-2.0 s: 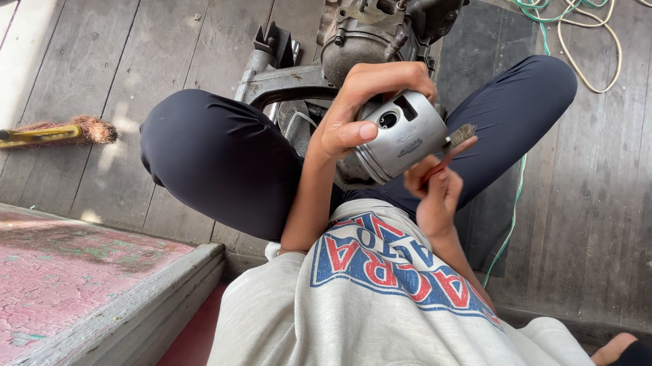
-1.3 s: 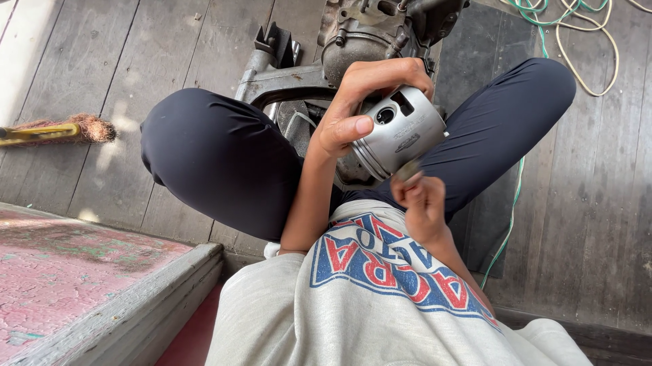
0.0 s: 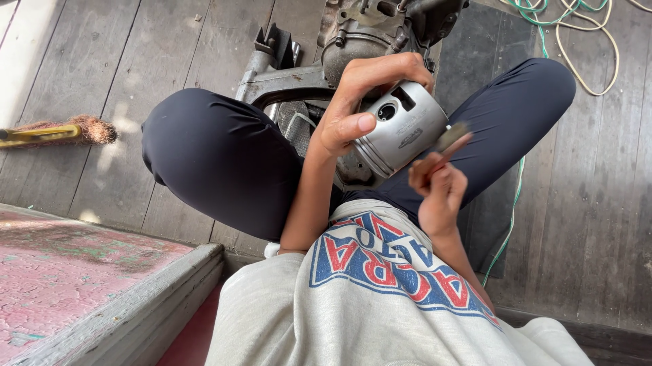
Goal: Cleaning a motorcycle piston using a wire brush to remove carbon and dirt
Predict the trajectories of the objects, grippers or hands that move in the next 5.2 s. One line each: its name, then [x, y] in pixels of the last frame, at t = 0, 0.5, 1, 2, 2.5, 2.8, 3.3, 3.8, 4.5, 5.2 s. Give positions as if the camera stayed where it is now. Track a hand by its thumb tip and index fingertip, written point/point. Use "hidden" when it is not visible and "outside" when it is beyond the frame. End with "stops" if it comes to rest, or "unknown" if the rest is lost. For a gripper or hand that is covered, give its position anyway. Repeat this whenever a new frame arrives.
silver metal piston: [401, 130] [403, 132] [398, 130] [396, 126] [400, 125] [402, 124] [396, 118] [404, 124] [397, 116] [397, 113]
small red-handled wire brush: [444, 155] [438, 161] [401, 183] [453, 145] [403, 181] [432, 162] [395, 184] [409, 178] [403, 174] [407, 169]
left hand: [367, 128]/[424, 98] [373, 130]/[429, 100] [370, 128]/[426, 101] [362, 122]/[418, 95] [369, 125]/[426, 96] [369, 121]/[424, 96] [361, 105]/[426, 77] [368, 94]/[435, 95] [364, 91]/[426, 80] [366, 92]/[422, 79]
right hand: [436, 172]/[411, 185] [447, 173]/[419, 186] [416, 190]/[398, 204] [450, 168]/[426, 185] [423, 183]/[401, 198] [438, 172]/[412, 188] [404, 189]/[392, 205] [416, 187]/[401, 204] [408, 185]/[394, 199] [418, 179]/[397, 195]

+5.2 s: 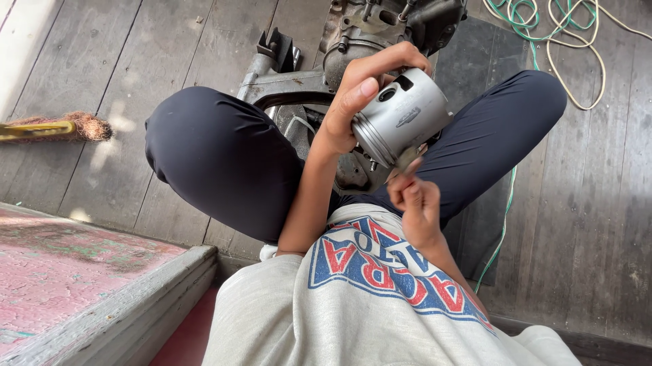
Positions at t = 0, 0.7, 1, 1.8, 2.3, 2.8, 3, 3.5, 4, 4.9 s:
small red-handled wire brush: [406, 173] [399, 178] [412, 171] [403, 174] [399, 176] [437, 155] [392, 183] [409, 172] [448, 151] [398, 180]
left hand: [373, 95]/[426, 84] [367, 92]/[424, 86] [379, 99]/[428, 86] [370, 100]/[424, 85] [361, 94]/[420, 84] [359, 97]/[421, 84] [365, 95]/[427, 83] [359, 95]/[420, 86] [364, 100]/[422, 88] [369, 102]/[427, 89]
right hand: [417, 183]/[396, 199] [406, 188]/[391, 205] [422, 179]/[396, 189] [419, 183]/[395, 196] [407, 187]/[394, 206] [432, 176]/[408, 189] [410, 190]/[390, 203] [411, 185]/[396, 201] [443, 170]/[417, 184] [413, 188]/[392, 200]

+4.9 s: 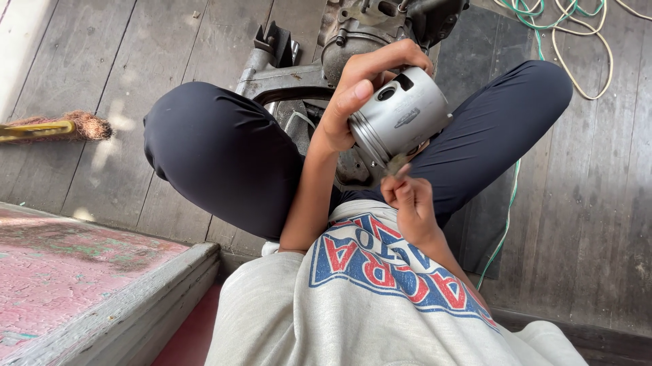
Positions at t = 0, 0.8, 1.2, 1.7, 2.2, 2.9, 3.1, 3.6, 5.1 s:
silver metal piston: [399, 117] [401, 131] [404, 124] [401, 122] [401, 125] [401, 123] [403, 123] [400, 121] [397, 119]
small red-handled wire brush: [398, 177] [438, 163] [410, 174] [400, 176] [391, 180] [433, 160] [434, 160] [419, 167] [405, 172]
left hand: [367, 98]/[426, 83] [370, 103]/[432, 102] [375, 99]/[433, 96] [369, 98]/[431, 85] [373, 101]/[431, 95] [369, 109]/[430, 89] [371, 110]/[430, 89] [370, 108]/[430, 89] [364, 104]/[425, 87]
right hand: [413, 185]/[392, 197] [433, 179]/[401, 193] [416, 177]/[388, 189] [394, 183]/[383, 202] [387, 187]/[378, 203] [430, 174]/[401, 189] [432, 173]/[403, 188] [419, 177]/[392, 191] [411, 178]/[388, 191]

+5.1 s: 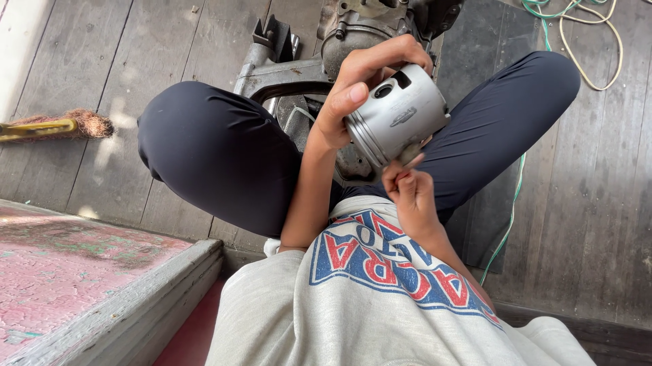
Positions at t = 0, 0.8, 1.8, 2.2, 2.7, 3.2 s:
silver metal piston: [397, 115] [396, 120] [410, 125] [408, 127] [407, 130] [404, 136]
small red-handled wire brush: [407, 168] [400, 174] [428, 166] [426, 164] [396, 177] [393, 181]
left hand: [362, 100]/[426, 81] [365, 107]/[428, 88] [378, 113]/[438, 92] [387, 107]/[440, 89] [380, 118]/[435, 99] [376, 122]/[429, 106]
right hand: [413, 174]/[390, 187] [402, 177]/[385, 192] [428, 172]/[399, 178] [426, 172]/[397, 181] [412, 172]/[392, 201] [411, 179]/[393, 206]

